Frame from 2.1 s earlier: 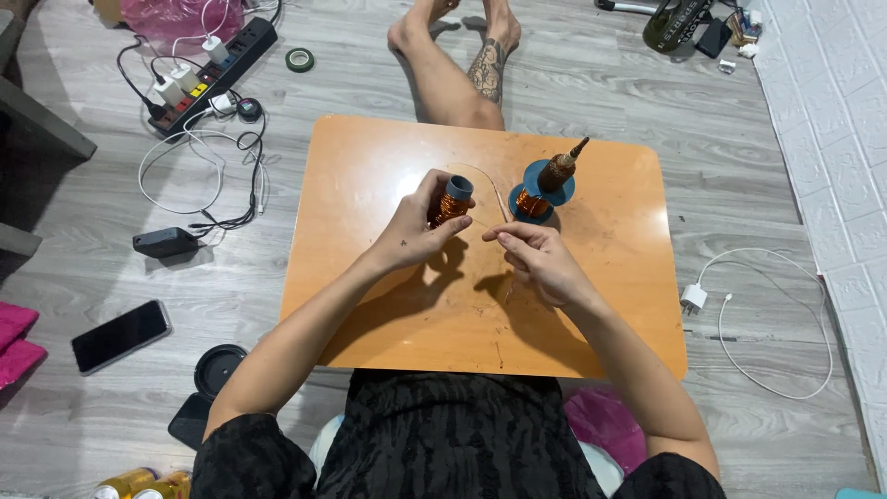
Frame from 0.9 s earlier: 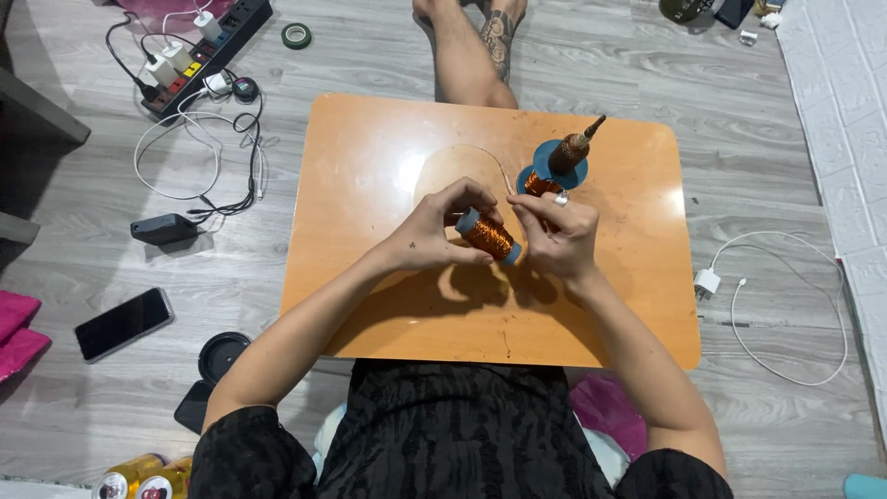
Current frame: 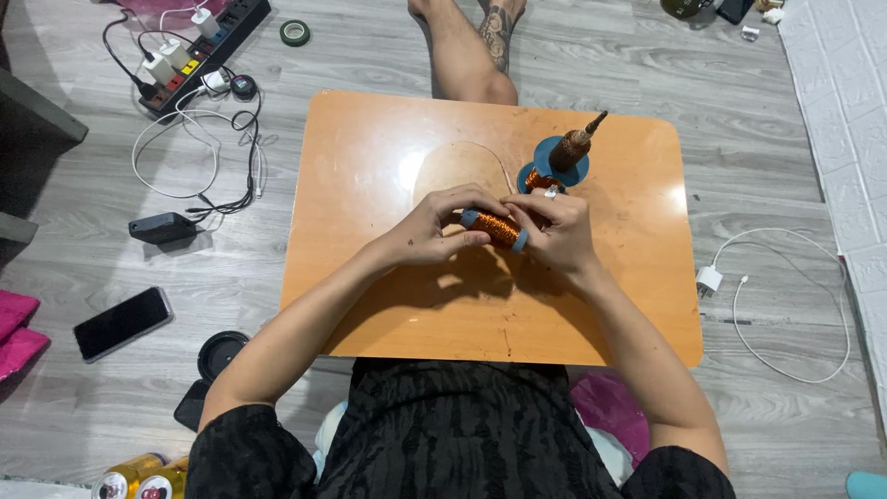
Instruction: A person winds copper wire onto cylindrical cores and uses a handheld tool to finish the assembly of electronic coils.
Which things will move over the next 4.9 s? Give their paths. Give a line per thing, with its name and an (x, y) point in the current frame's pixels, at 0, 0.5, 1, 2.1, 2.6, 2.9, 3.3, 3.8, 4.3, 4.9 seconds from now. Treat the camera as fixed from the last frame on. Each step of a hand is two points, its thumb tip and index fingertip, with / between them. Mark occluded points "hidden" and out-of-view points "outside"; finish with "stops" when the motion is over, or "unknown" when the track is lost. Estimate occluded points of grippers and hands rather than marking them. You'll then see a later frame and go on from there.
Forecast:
grey tube wound with copper wire: (495, 230) (473, 179) (479, 232) (493, 194) (499, 192) (500, 192) (499, 192) (497, 196) (494, 201) (486, 200)
left hand: (489, 236)/(506, 211) (475, 183)/(471, 152) (489, 248)/(495, 221) (484, 207)/(493, 162) (474, 199)/(485, 169) (478, 205)/(487, 173) (480, 207)/(487, 176) (481, 201)/(488, 173) (500, 220)/(509, 177) (501, 213)/(502, 181)
right hand: (509, 201)/(503, 204) (498, 224)/(490, 228) (508, 213)/(507, 219) (510, 206)/(516, 168) (518, 203)/(528, 162) (517, 203)/(528, 161) (515, 206)/(527, 164) (508, 210)/(524, 170) (500, 214)/(513, 180) (508, 212)/(505, 193)

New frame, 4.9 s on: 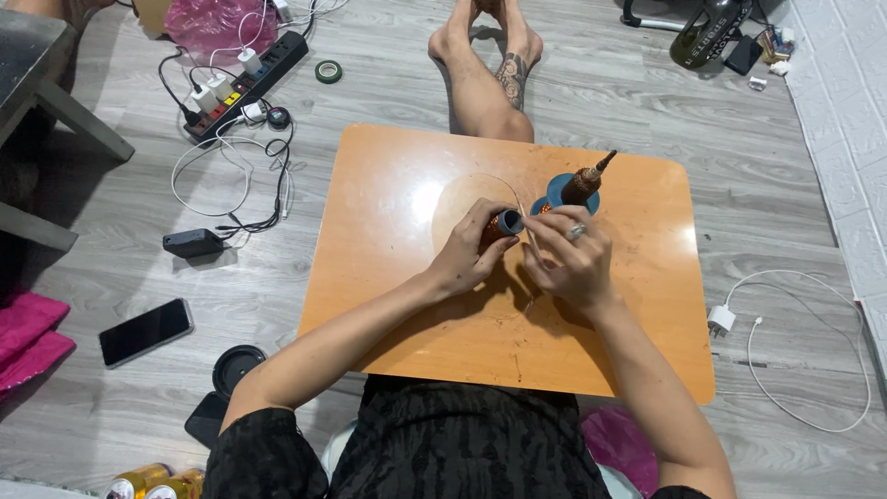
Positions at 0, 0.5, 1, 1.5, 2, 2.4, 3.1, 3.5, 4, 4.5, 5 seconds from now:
grey tube wound with copper wire: (502, 226) (507, 234) (491, 221) (466, 200) (444, 183) (442, 186) (500, 280) (523, 300) (496, 235) stops
brown handheld tool with metal shaft: (583, 184) (583, 183) (636, 187) (610, 198) (598, 233) (606, 233) (620, 210) (627, 204) (630, 220) (618, 228) (616, 226)
left hand: (516, 238)/(517, 208) (517, 248)/(519, 219) (508, 231)/(504, 206) (483, 206)/(475, 182) (454, 184)/(452, 163) (454, 189)/(449, 166) (509, 299)/(526, 258) (525, 317)/(541, 283) (506, 252)/(509, 218) stops
right hand: (523, 238)/(520, 219) (554, 188)/(575, 166) (611, 194)/(638, 169) (632, 195)/(617, 191) (585, 221)/(592, 221) (595, 211)/(604, 218) (612, 185)/(622, 195) (638, 176)/(634, 191) (654, 191)/(635, 204) (637, 197)/(622, 210) (634, 196)/(619, 210)

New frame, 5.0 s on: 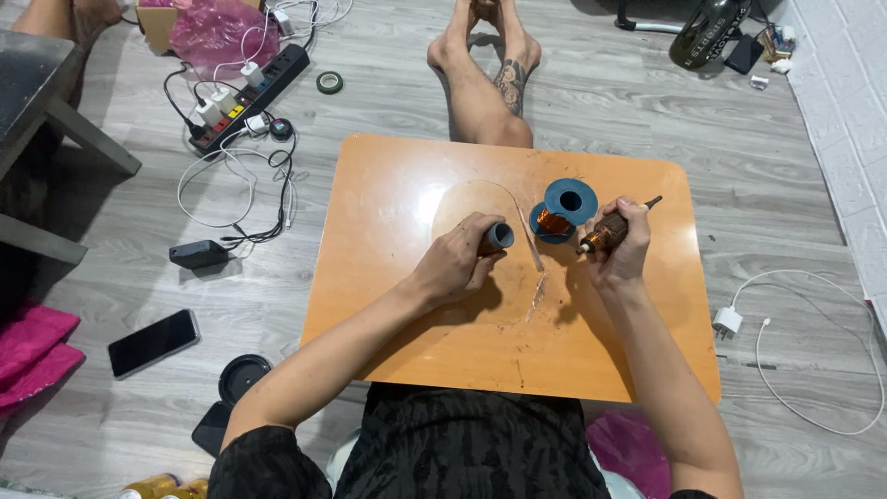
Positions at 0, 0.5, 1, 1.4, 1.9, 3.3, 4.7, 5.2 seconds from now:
grey tube wound with copper wire: (495, 238) (479, 214) (422, 164) (309, 140) (343, 224) (496, 250) (459, 225) (452, 220)
brown handheld tool with metal shaft: (610, 230) (621, 234) (659, 212) (671, 206) (645, 176) (574, 188) stops
left hand: (503, 252)/(503, 219) (481, 226)/(479, 194) (428, 176)/(415, 147) (328, 154)/(305, 116) (366, 237)/(359, 208) (507, 256)/(514, 232) (460, 213)/(473, 204) (457, 210)/(468, 198)
right hand: (627, 200)/(613, 214) (634, 205)/(629, 215) (686, 186)/(675, 199) (700, 180)/(691, 191) (637, 148)/(641, 158) (502, 260)/(522, 217) (510, 256)/(493, 255) (515, 261)/(493, 261)

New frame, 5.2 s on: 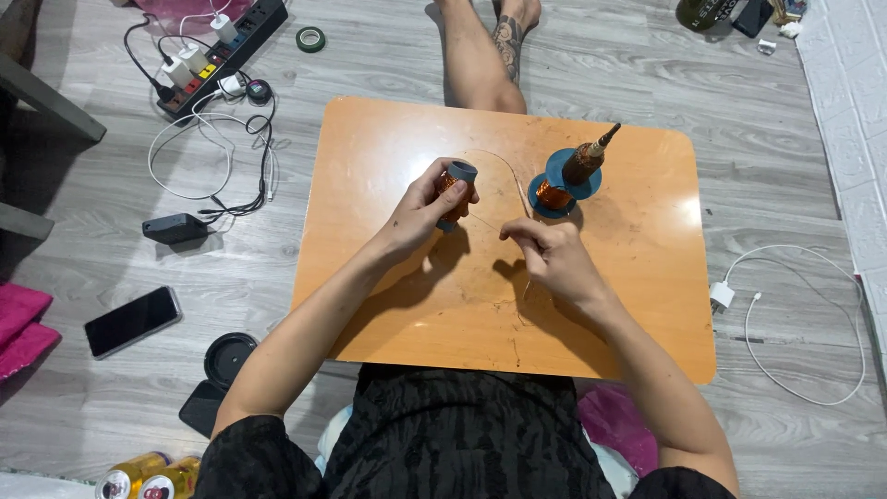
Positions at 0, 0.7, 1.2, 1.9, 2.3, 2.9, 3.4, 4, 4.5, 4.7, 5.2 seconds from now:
grey tube wound with copper wire: (455, 193) (496, 258) (488, 202) (483, 210) (442, 157) (442, 156) (487, 257) (486, 199) (501, 257) (491, 230) (499, 234)
left hand: (461, 182)/(471, 170) (503, 281)/(506, 246) (496, 215)/(487, 173) (502, 226)/(493, 192) (453, 165)/(436, 136) (441, 160)/(437, 128) (492, 277)/(502, 240) (493, 210)/(489, 176) (495, 274)/(507, 208) (503, 247)/(499, 215) (492, 244)/(497, 194)
right hand: (521, 236)/(498, 237) (527, 217)/(523, 222) (510, 232)/(498, 230) (513, 226)/(507, 223) (507, 234)/(495, 207) (508, 245)/(491, 243) (538, 221)/(518, 218) (505, 244)/(496, 244) (530, 225)/(522, 228) (522, 235)/(515, 240) (523, 237)/(520, 237)

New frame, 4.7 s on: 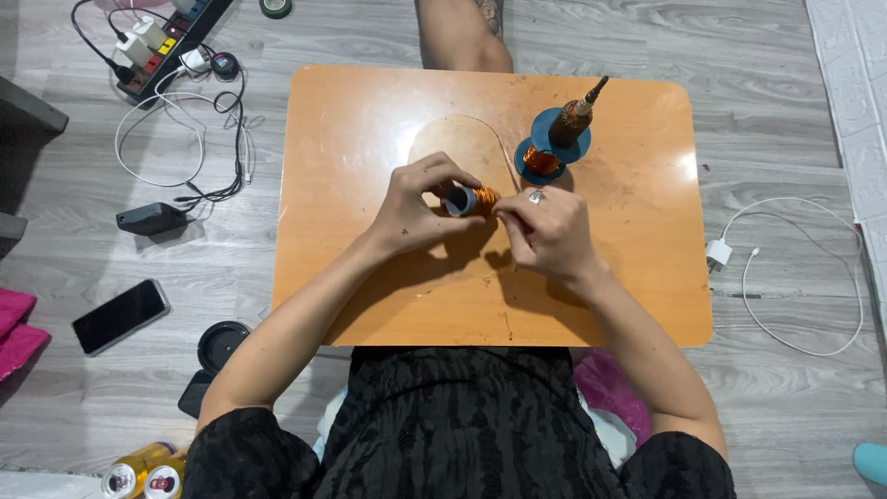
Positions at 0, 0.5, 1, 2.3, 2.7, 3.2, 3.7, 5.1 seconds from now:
grey tube wound with copper wire: (473, 201) (480, 205) (473, 193) (484, 187) (475, 175) (488, 179) (479, 184) (395, 140)
brown handheld tool with metal shaft: (572, 121) (572, 121) (572, 121) (572, 121) (572, 121) (572, 121) (572, 121) (643, 146)
left hand: (485, 219)/(479, 184) (473, 216)/(476, 162) (483, 206)/(473, 180) (492, 210)/(493, 156) (488, 202)/(478, 144) (481, 191)/(490, 151) (492, 200)/(484, 155) (397, 126)/(383, 111)
right hand: (504, 205)/(498, 211) (506, 207)/(503, 207) (499, 196)/(500, 197) (508, 190)/(517, 164) (505, 188)/(501, 188) (511, 187)/(513, 195) (505, 192)/(508, 202) (671, 139)/(644, 127)

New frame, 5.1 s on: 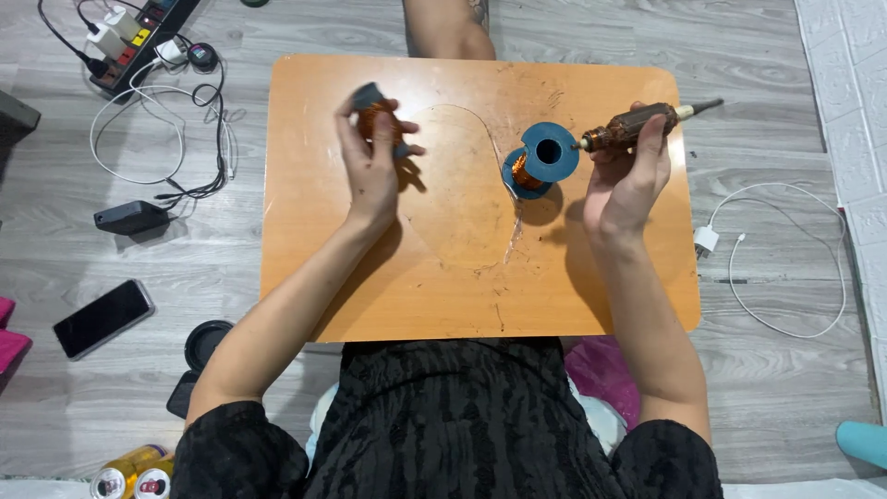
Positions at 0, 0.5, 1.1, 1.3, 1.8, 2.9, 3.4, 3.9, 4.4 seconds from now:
grey tube wound with copper wire: (380, 122) (265, 106) (91, 103) (94, 119) (156, 348) hidden hidden hidden (365, 178)
brown handheld tool with metal shaft: (636, 126) (669, 128) (677, 117) (688, 112) (714, 116) (663, 99) (704, 125) (620, 110) (560, 134)
left hand: (382, 107)/(367, 91) (253, 96)/(246, 85) (73, 97)/(44, 82) (65, 131)/(68, 93) (135, 383)/(177, 323) unknown
right hand: (664, 120)/(637, 107) (700, 119)/(677, 123) (704, 108)/(682, 108) (714, 96)/(684, 100) (710, 106)/(727, 107) (651, 98)/(667, 76) (741, 99)/(705, 120) (576, 124)/(608, 90) (543, 141)/(592, 115)

